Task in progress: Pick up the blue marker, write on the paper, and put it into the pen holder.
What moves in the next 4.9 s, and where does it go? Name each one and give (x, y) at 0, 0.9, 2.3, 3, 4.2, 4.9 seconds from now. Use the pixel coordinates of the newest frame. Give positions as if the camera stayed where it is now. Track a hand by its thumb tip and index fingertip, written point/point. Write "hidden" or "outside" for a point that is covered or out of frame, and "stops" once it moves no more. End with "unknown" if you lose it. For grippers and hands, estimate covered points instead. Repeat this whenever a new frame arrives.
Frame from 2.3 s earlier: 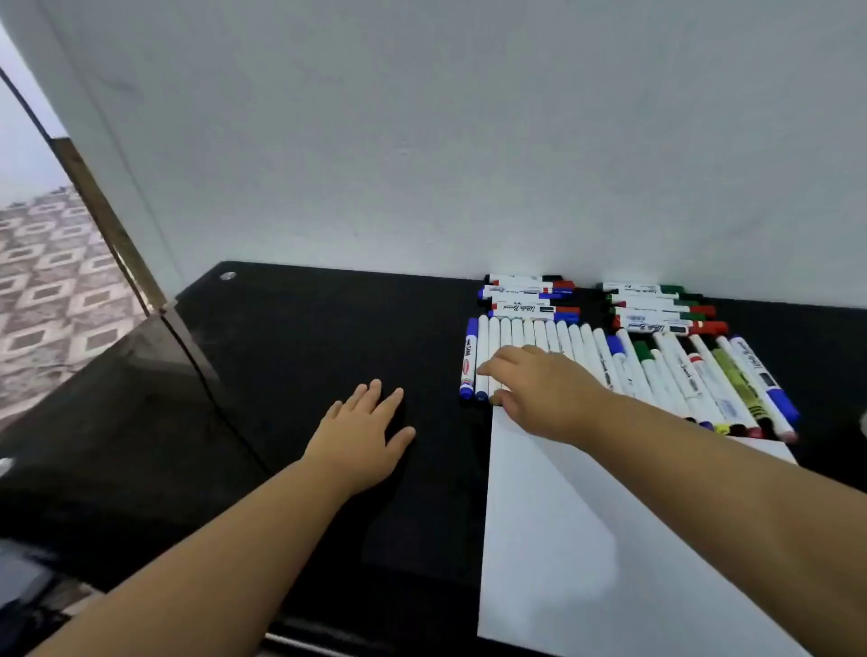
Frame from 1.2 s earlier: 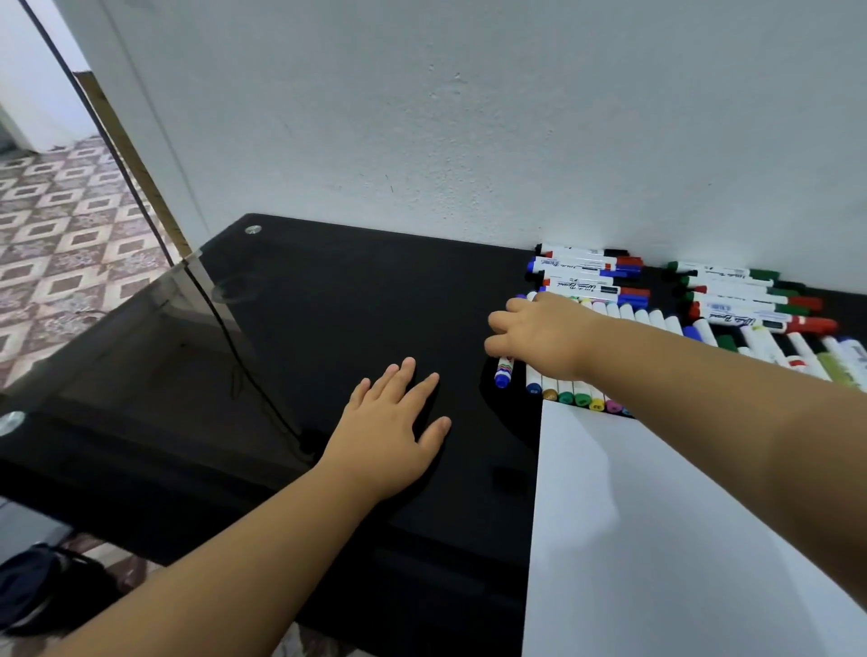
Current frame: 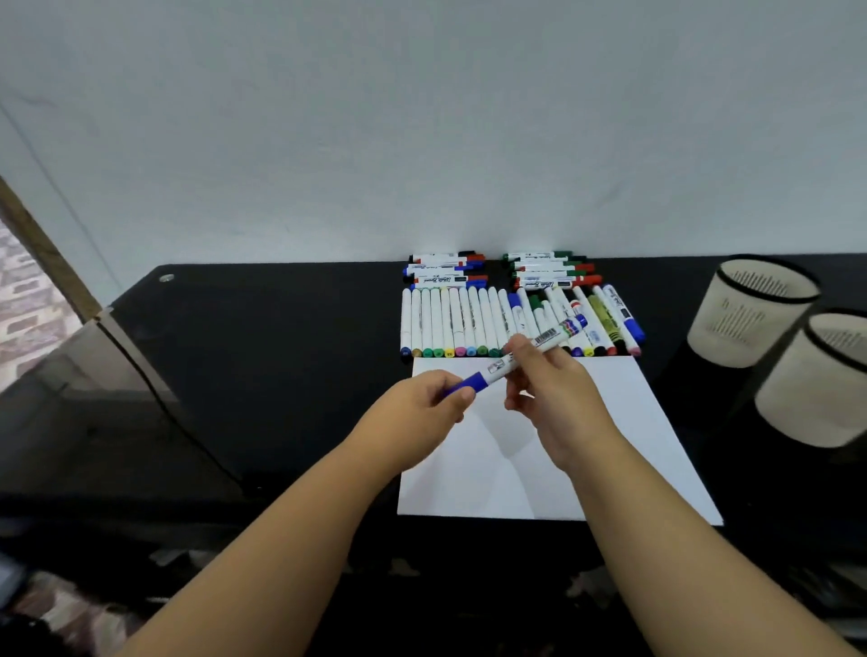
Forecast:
blue-capped marker with colorful label: (519, 356) (601, 328) (466, 337) (457, 341) (469, 341) (466, 341)
slim blue marker cap: (469, 385) (471, 406) (376, 359) stops
left hand: (471, 383)/(471, 395) (460, 387)/(472, 427) (382, 363)/(381, 344) stops
right hand: (513, 336)/(501, 351) (571, 313)/(568, 330) (437, 329)/(448, 344) (430, 334)/(443, 348) (447, 335)/(457, 348) (441, 337)/(453, 350)

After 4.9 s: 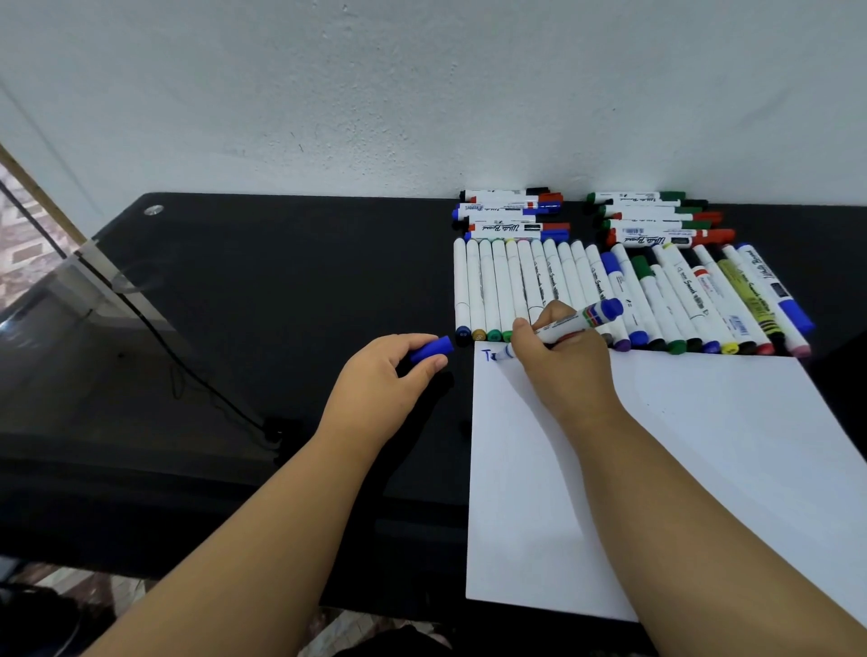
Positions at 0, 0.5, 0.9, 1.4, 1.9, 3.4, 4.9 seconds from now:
blue-capped marker with colorful label: (561, 329) (570, 326) (576, 327) (611, 309) (794, 348) outside outside
slim blue marker cap: (432, 351) (432, 351) (432, 351) (434, 352) (561, 390) (798, 407) outside
left hand: (438, 353)/(437, 328) (439, 353)/(438, 329) (438, 352)/(436, 327) (443, 356)/(442, 327) (583, 400)/(582, 355) (794, 396)/(768, 360) (813, 428)/(790, 354)
right hand: (519, 316)/(539, 340) (534, 317)/(555, 341) (538, 311)/(555, 336) (556, 306)/(561, 323) (685, 312)/(744, 351) (864, 359)/outside outside

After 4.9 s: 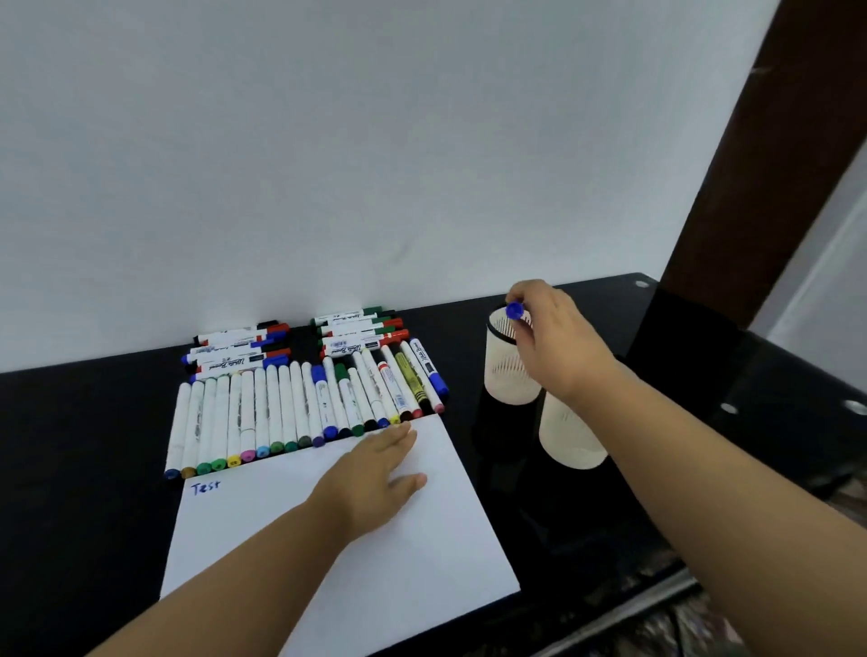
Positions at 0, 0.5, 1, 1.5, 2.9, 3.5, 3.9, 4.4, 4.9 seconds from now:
blue-capped marker with colorful label: (518, 313) (511, 320) (512, 321) hidden (502, 336) stops
thick blue whiteboard marker: (428, 367) (428, 367) (428, 367) (428, 367) (451, 384) (364, 447) (344, 462) (329, 463) (308, 470)
wide blue marker cap: (439, 385) (439, 385) (439, 385) (439, 385) (440, 427) (326, 492) (298, 507) (284, 515) (258, 534)
left hand: (425, 465)/(415, 416) (427, 473)/(417, 423) (425, 474)/(415, 422) (422, 469)/(408, 422) (415, 462)/(405, 425) (321, 497)/(324, 496) (305, 505)/(301, 487) (287, 506)/(291, 515) (255, 533)/(265, 552)
right hand: (517, 314)/(507, 300) (510, 324)/(509, 314) (502, 320)/(505, 310) (474, 322)/(471, 312) (430, 410)/(434, 410) (334, 467)/(335, 481) (319, 450)/(316, 474) (304, 455)/(298, 480) (301, 452)/(290, 474)

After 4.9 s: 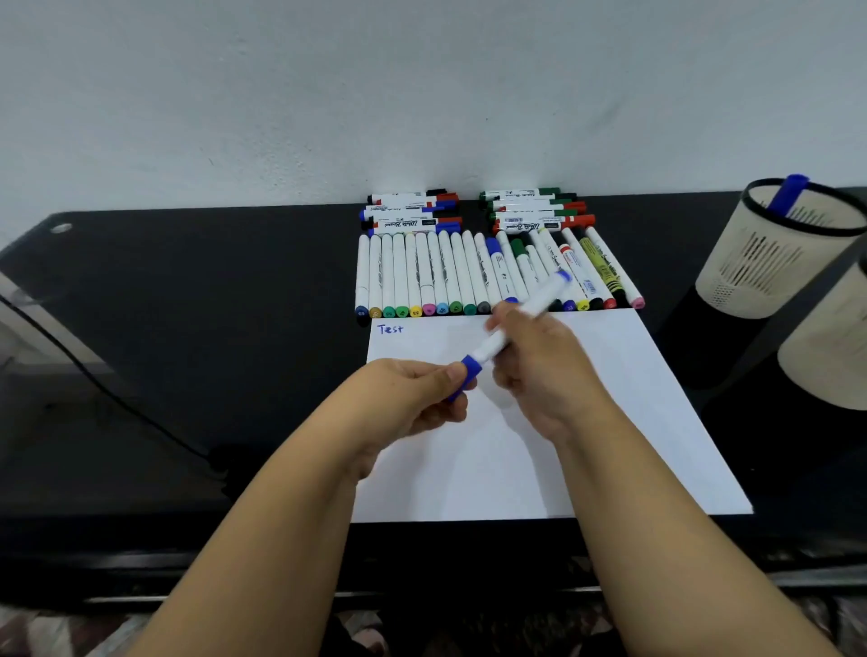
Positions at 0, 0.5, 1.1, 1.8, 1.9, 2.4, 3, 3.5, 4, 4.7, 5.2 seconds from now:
thick blue whiteboard marker: (515, 324) (527, 303) (445, 297) (428, 308) (427, 310) (433, 311) (441, 308) (446, 307) (459, 299) (429, 304) (410, 297)
wide blue marker cap: (465, 373) (398, 349) (342, 321) (336, 324) (336, 324) (338, 326) (339, 325) (341, 327) (351, 333) (370, 332) (361, 325)
left hand: (462, 371)/(473, 390) (404, 344)/(399, 335) (346, 317)/(344, 302) (339, 318)/(337, 303) (337, 317)/(336, 303) (342, 321)/(339, 305) (341, 322)/(338, 305) (344, 322)/(340, 304) (356, 329)/(355, 313) (383, 330)/(384, 309) (371, 327)/(370, 320)
right hand: (505, 305)/(497, 324) (511, 283)/(493, 303) (408, 288)/(425, 311) (392, 298)/(415, 318) (390, 300)/(413, 320) (401, 306)/(420, 319) (412, 305)/(429, 317) (421, 307)/(435, 316) (427, 295)/(442, 308) (388, 292)/(415, 307) (401, 285)/(401, 296)

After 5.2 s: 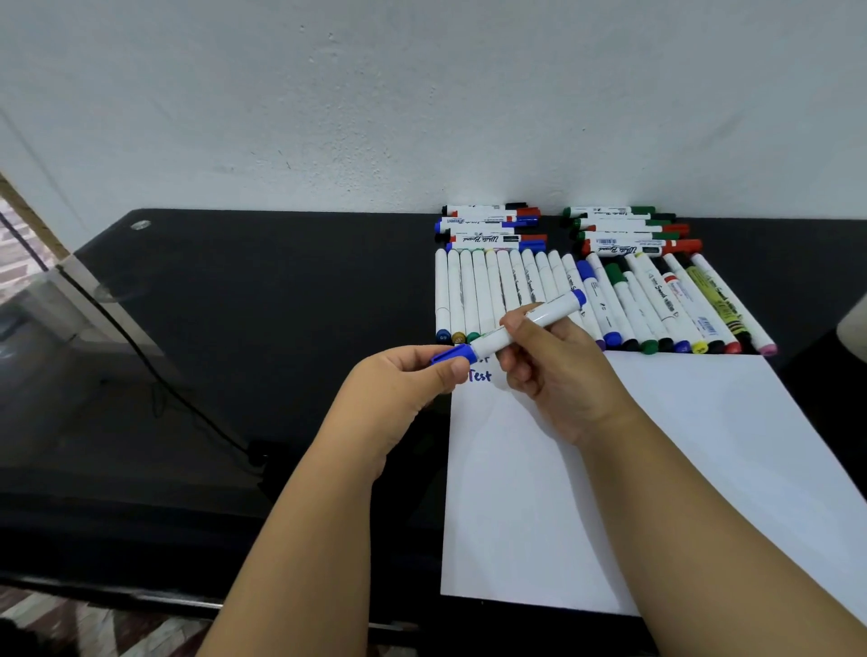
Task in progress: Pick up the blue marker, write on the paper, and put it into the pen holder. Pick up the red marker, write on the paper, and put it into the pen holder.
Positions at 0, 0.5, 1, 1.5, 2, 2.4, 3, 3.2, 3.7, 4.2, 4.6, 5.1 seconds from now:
thick blue whiteboard marker: (513, 329) (506, 328) (535, 335) (688, 341) outside outside outside outside outside stops
wide blue marker cap: (455, 356) (447, 353) (476, 348) (636, 332) outside outside outside outside outside stops
left hand: (469, 360)/(467, 353) (455, 350)/(458, 339) (487, 343)/(485, 328) (667, 322)/(661, 306) (747, 391)/(707, 343) (733, 418)/(701, 355) (729, 415)/(703, 355) (727, 416)/(699, 354) (726, 418)/(699, 359) (721, 370)/(698, 327) (639, 307)/(625, 267) (632, 308)/(617, 264)
right hand: (501, 314)/(504, 328) (493, 316)/(496, 327) (536, 317)/(553, 312) (705, 345)/(687, 303) outside outside outside outside outside outside (739, 246)/(731, 245) (650, 238)/(625, 226)

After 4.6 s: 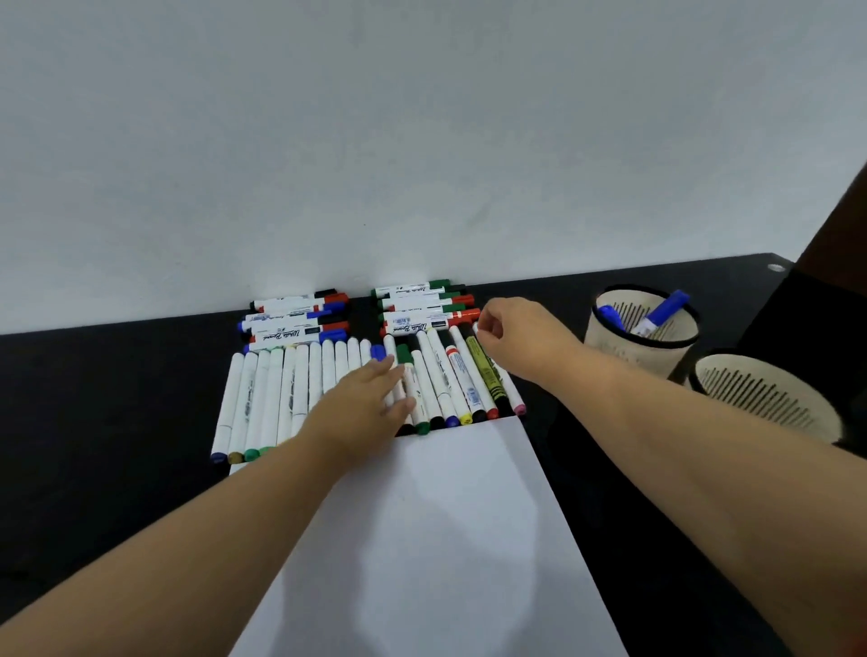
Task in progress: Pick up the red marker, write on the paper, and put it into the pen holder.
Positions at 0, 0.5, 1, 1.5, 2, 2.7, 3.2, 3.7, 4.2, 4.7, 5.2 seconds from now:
red whiteboard marker: (429, 324) (429, 324) (421, 326) (424, 326) (421, 327) (413, 329) (412, 321) (426, 310) (389, 423) (356, 471) (381, 520)
left hand: (411, 391)/(402, 352) (406, 393)/(395, 349) (406, 393)/(397, 347) (406, 392)/(397, 347) (406, 393)/(396, 347) (405, 393)/(395, 347) (405, 394)/(396, 350) (408, 379)/(391, 347) (374, 412)/(387, 418) (350, 455)/(347, 457) (384, 501)/(388, 475)
right hand: (478, 326)/(477, 324) (433, 316)/(416, 305) (453, 307)/(441, 305) (468, 315)/(459, 308) (447, 317)/(448, 317) (447, 329)/(448, 319) (447, 309)/(440, 299) (462, 329)/(461, 323) (428, 455)/(437, 450) (401, 450)/(399, 453) (387, 425)/(397, 448)

